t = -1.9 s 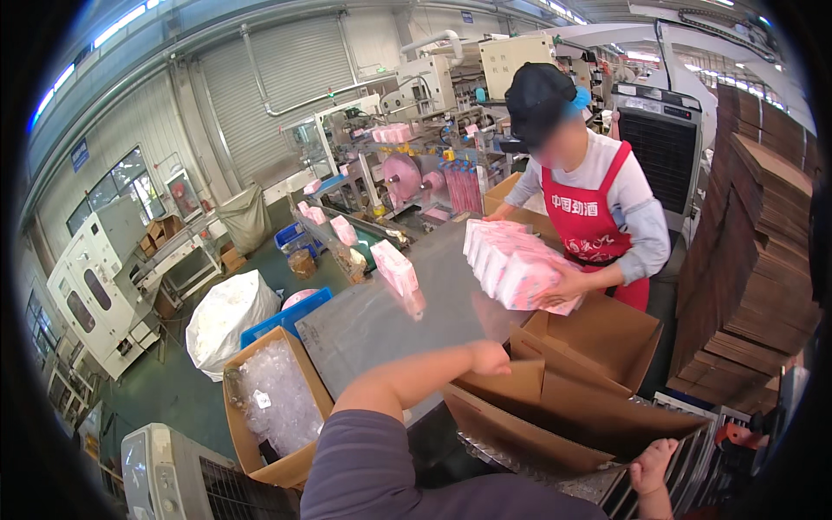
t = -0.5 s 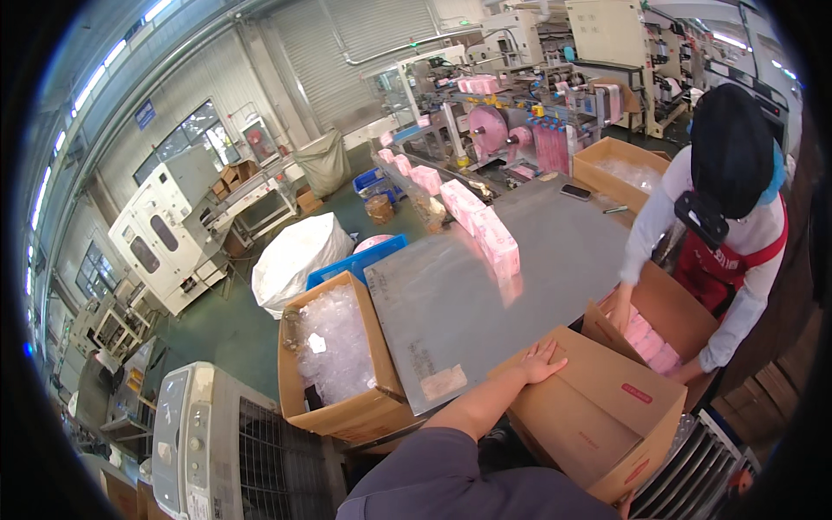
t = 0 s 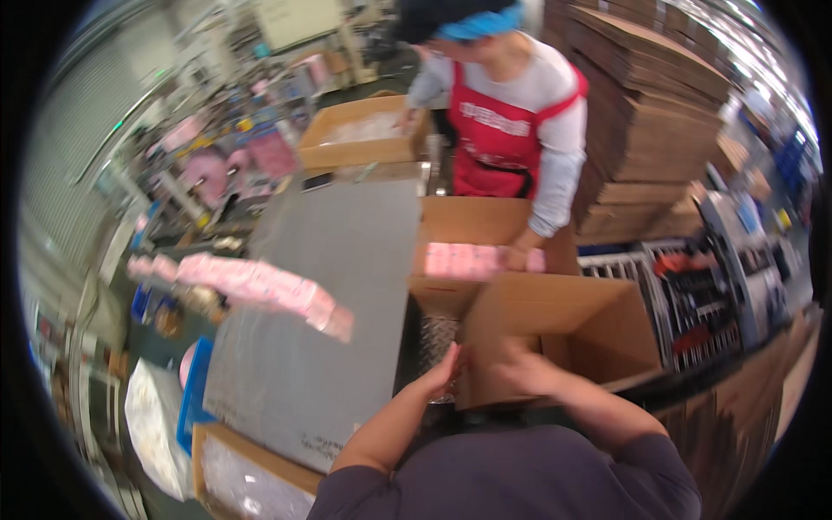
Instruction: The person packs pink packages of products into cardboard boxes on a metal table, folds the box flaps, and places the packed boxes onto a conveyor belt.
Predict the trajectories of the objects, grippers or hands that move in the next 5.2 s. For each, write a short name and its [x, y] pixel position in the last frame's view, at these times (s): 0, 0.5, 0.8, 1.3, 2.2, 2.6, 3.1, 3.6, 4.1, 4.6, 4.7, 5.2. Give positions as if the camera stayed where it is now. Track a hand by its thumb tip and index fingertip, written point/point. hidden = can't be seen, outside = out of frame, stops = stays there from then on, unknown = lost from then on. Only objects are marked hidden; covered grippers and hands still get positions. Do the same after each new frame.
brown cardboard box: [556, 341] [528, 363] [529, 364] [492, 350] stops
small clear plastic piece: hidden hidden hidden hidden hidden hidden [327, 510] [289, 478] [518, 361] hidden hidden hidden
left hand: [456, 342]/[472, 353] [435, 361]/[423, 343] [441, 373]/[420, 367] [415, 390]/[416, 383] [308, 511]/[296, 507] [294, 512]/[286, 509] [324, 501]/[323, 496] [291, 477]/[290, 467] [526, 360]/[528, 355] [465, 510]/[619, 493] [428, 508]/[579, 497] [255, 479]/[346, 503]
right hand: [502, 373]/[498, 352] [642, 363]/[648, 365] [637, 354]/[633, 364] [594, 354]/[618, 330] [581, 357]/[596, 347] [574, 360]/[588, 355] [583, 353]/[593, 350] [587, 356]/[592, 349] [567, 363]/[593, 348] [571, 364]/[598, 351] [570, 365]/[597, 352] [550, 347]/[570, 340]

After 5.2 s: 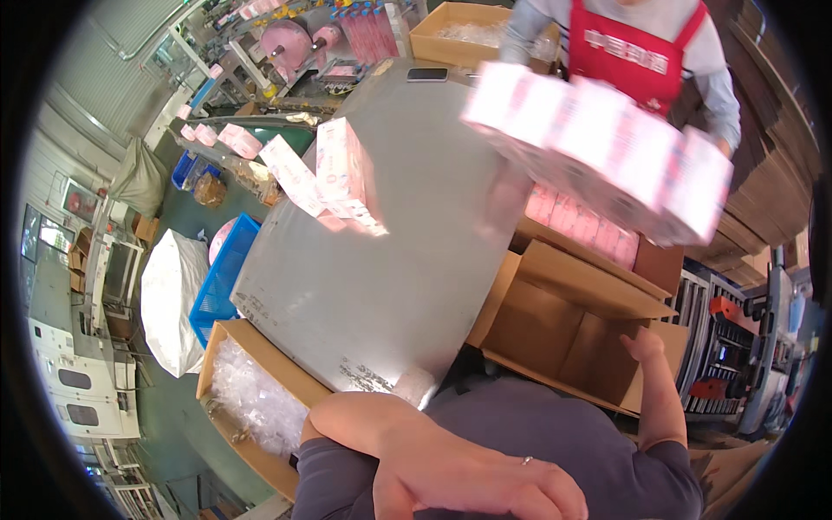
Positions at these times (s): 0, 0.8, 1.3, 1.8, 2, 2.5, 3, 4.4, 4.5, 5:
pair of pink tissue packs: [325, 175] [369, 170] [444, 193] [447, 195] [441, 195] [442, 215] [442, 212] [560, 266] [652, 303] [602, 353]
pink tissue pack: [241, 140] [241, 140] [273, 142] [290, 164] [290, 164] [290, 164] [290, 164] [512, 256] [632, 256] [599, 331]
pink tissue pack: hidden [186, 126] [186, 126] [186, 126] [259, 145] [338, 220] [359, 233] [410, 266] [492, 278] [531, 325]
pink tissue pack: hidden hidden [161, 120] [161, 120] [161, 120] [161, 120] [161, 120] [399, 235] [516, 237] [574, 306]
left hand: outside [390, 193]/[353, 168] [364, 142]/[350, 140] [356, 136]/[334, 124] [341, 164]/[328, 161] [392, 290]/[381, 257] [339, 146]/[320, 134] [347, 249]/[385, 250] [400, 245]/[439, 258] [502, 336]/[523, 310]
right hand: [619, 340]/[635, 340] [465, 222]/[481, 191] [442, 202]/[473, 167] [443, 205]/[471, 170] [439, 201]/[467, 167] [451, 239]/[463, 205] [445, 231]/[444, 210] [615, 244]/[577, 242] [696, 261]/[650, 261] [594, 359]/[599, 347]

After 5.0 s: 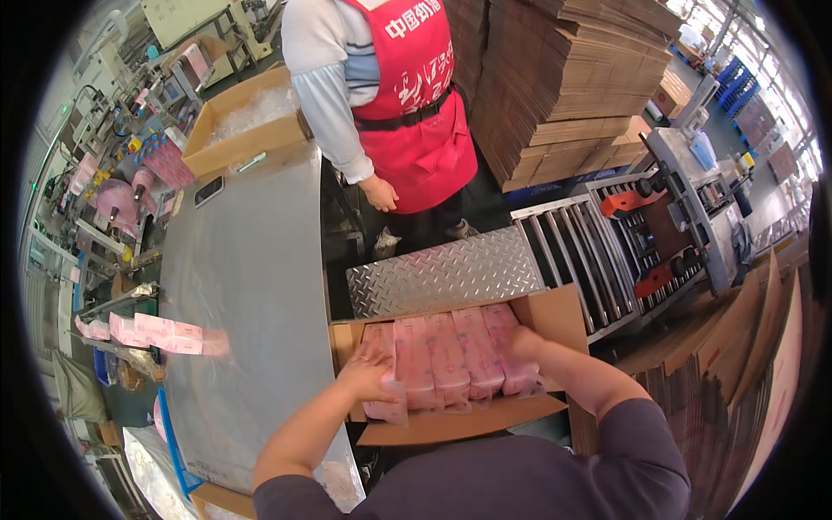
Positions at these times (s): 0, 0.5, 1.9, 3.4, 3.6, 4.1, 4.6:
pink tissue pack: [446, 360] [420, 364] hidden hidden hidden hidden hidden
pink tissue pack: [380, 370] [361, 374] hidden hidden hidden hidden hidden
pink tissue pack: [169, 334] [169, 334] [240, 323] [293, 316] stops
pink tissue pack: [127, 330] [127, 330] [158, 369] [164, 383] [166, 384] [135, 422] [134, 440]
pink tissue pack: hidden [100, 353] [100, 353] [100, 353] [188, 398] [227, 399] [227, 399]
pink tissue pack: hidden hidden [95, 347] [208, 394] [201, 391] [205, 401] [205, 401]
left hand: [388, 394]/[393, 358] [413, 392]/[411, 365] [191, 311]/[170, 302] [223, 401]/[199, 384] [265, 408]/[237, 377] [267, 435]/[266, 400] [275, 454]/[281, 425]
right hand: [498, 353]/[498, 337] [484, 397]/[465, 380] [262, 351]/[252, 320] [277, 388]/[279, 369] [282, 382]/[288, 375] [256, 399]/[247, 364] [259, 417]/[246, 370]

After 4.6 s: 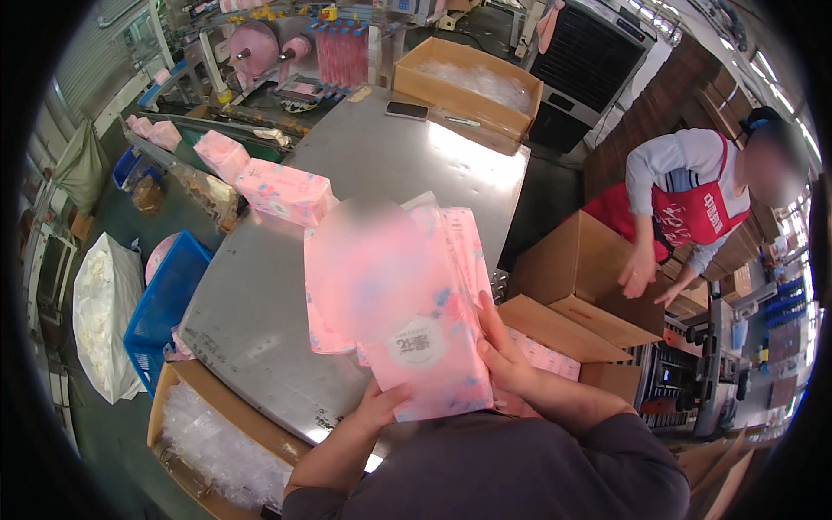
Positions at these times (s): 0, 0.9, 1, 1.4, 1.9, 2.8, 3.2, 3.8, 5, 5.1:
pink tissue pack: [468, 260] [468, 260] [468, 260] [468, 260] [468, 260] [468, 260] [468, 260] [468, 260] [460, 302] [463, 301]
pink tissue pack: [413, 318] [302, 369] [306, 363] [309, 367] [282, 350] [377, 351] [385, 350] [294, 353] [287, 345] [287, 345]
pink tissue pack: [369, 306] [369, 306] [369, 306] [369, 306] [369, 306] [369, 306] [369, 306] [369, 306] [378, 344] [382, 343]
pink tissue pack: [325, 299] [325, 299] [325, 299] [325, 299] [325, 299] [325, 299] [325, 299] [325, 299] [329, 338] [331, 338]
pink tissue pack: [283, 192] [299, 206] [311, 204] [382, 202] [407, 252] hidden hidden [398, 274] [417, 314] [420, 312]
left hand: [404, 389]/[411, 361] [267, 391]/[276, 372] [267, 385]/[269, 370] [292, 388]/[278, 371] [261, 382]/[240, 348] [320, 401]/[303, 356] [336, 424]/[317, 379] [284, 408]/[255, 365] [283, 341]/[298, 335] [284, 337]/[299, 330]
right hand: [475, 347]/[472, 297] [333, 226]/[335, 175] [338, 221]/[344, 173] [390, 206]/[393, 163] [412, 259]/[422, 219] [407, 376]/[390, 348] [419, 374]/[398, 335] [409, 354]/[397, 301] [473, 277]/[450, 279] [475, 275]/[449, 280]

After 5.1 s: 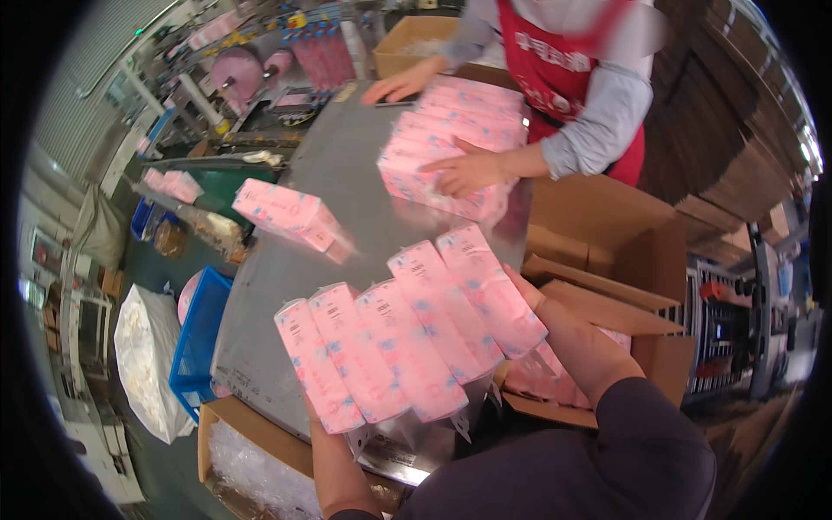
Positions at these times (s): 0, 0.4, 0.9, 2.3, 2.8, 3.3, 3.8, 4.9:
brown cardboard box: [595, 357] [595, 357] [595, 357] [681, 368] [696, 361] [690, 360] [750, 315] hidden
pink tissue pack: [491, 291] [674, 292] [627, 386] [650, 385] hidden hidden hidden hidden
pink tissue pack: [316, 367] [397, 315] [502, 348] [556, 349] hidden hidden hidden hidden
pink tissue pack: [411, 351] [552, 330] [572, 376] [606, 369] hidden hidden hidden hidden
pink tissue pack: [358, 354] [480, 323] [545, 358] [581, 360] hidden hidden hidden hidden
pink tissue pack: [446, 312] [619, 298] [602, 371] [628, 377] hidden hidden hidden hidden
left hand: [312, 359]/[328, 348] [396, 326]/[410, 305] [536, 352]/[522, 325] [527, 335]/[499, 297] [577, 364]/[575, 313] [555, 359]/[536, 344] [679, 317]/[668, 299] [582, 368]/[582, 359]
right hand: [499, 263]/[472, 273] [700, 241]/[661, 248] [631, 357]/[638, 345] [681, 387]/[694, 374] [669, 338]/[676, 318] [638, 381]/[647, 360] [713, 324]/[719, 317] unknown

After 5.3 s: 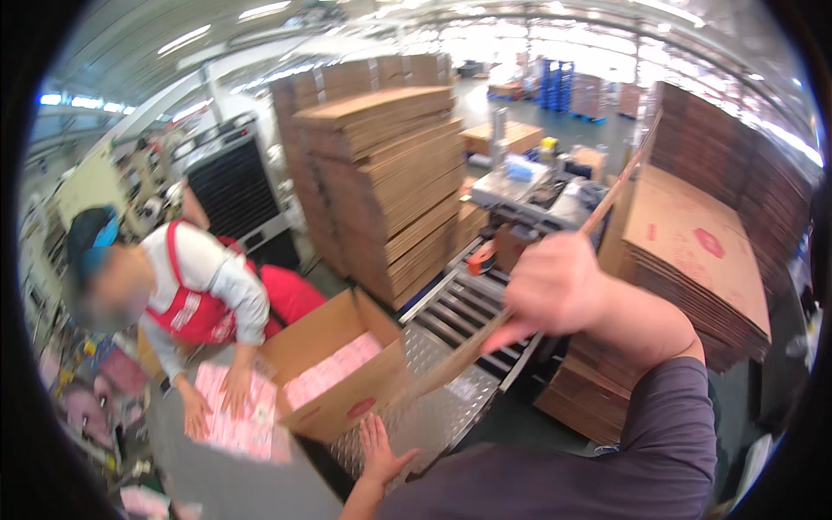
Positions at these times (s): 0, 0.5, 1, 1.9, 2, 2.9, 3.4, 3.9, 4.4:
brown cardboard box: [546, 279] [409, 435] [378, 415] [411, 426] [394, 442] [440, 394] [453, 412] [408, 414] [401, 405]
left hand: [417, 452]/[375, 417] [399, 458]/[381, 457] [307, 459]/[301, 472] [408, 431]/[374, 421] [357, 455]/[326, 462] [374, 441]/[364, 449] [370, 462]/[358, 464] [358, 507]/[355, 505] outside
right hand: [493, 341]/[532, 303] [473, 367]/[456, 350] [470, 355]/[476, 351] [447, 370]/[424, 357] [437, 338]/[425, 320] [399, 489]/[386, 473] [514, 339]/[517, 346] [478, 375]/[466, 346] [483, 372]/[471, 363]

